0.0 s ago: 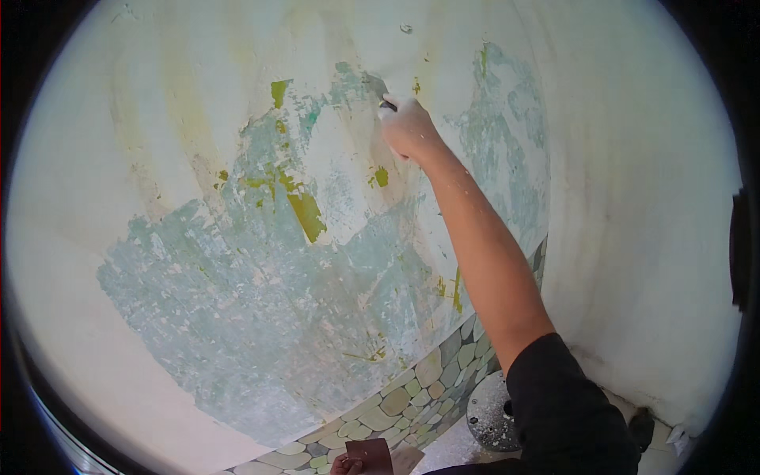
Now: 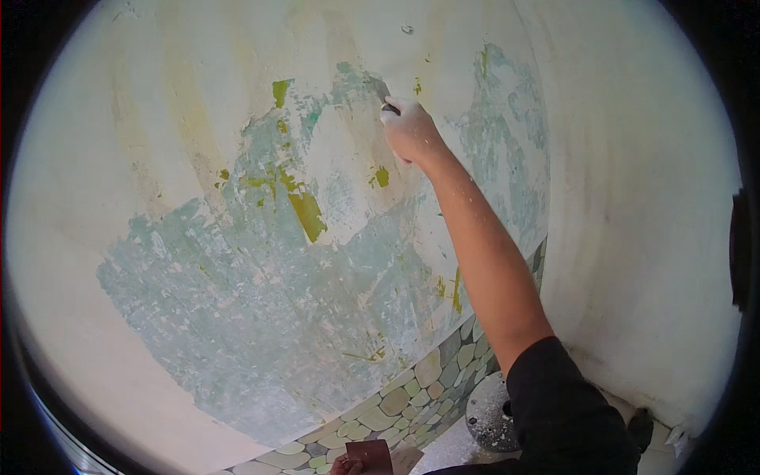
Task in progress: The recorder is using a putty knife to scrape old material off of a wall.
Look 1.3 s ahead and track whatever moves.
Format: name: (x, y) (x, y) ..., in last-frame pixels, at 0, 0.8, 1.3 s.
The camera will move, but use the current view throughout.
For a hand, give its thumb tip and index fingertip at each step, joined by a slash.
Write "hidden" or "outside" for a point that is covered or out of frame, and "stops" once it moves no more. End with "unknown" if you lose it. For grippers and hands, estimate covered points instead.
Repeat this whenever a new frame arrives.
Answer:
metal putty knife: (385, 100) (405, 78) (497, 375)
left hand: (360, 464)/(356, 455) (360, 464)/(355, 455) (341, 469)/(335, 462)
right hand: (387, 113)/(387, 107) (405, 97)/(404, 97) (493, 379)/(493, 380)

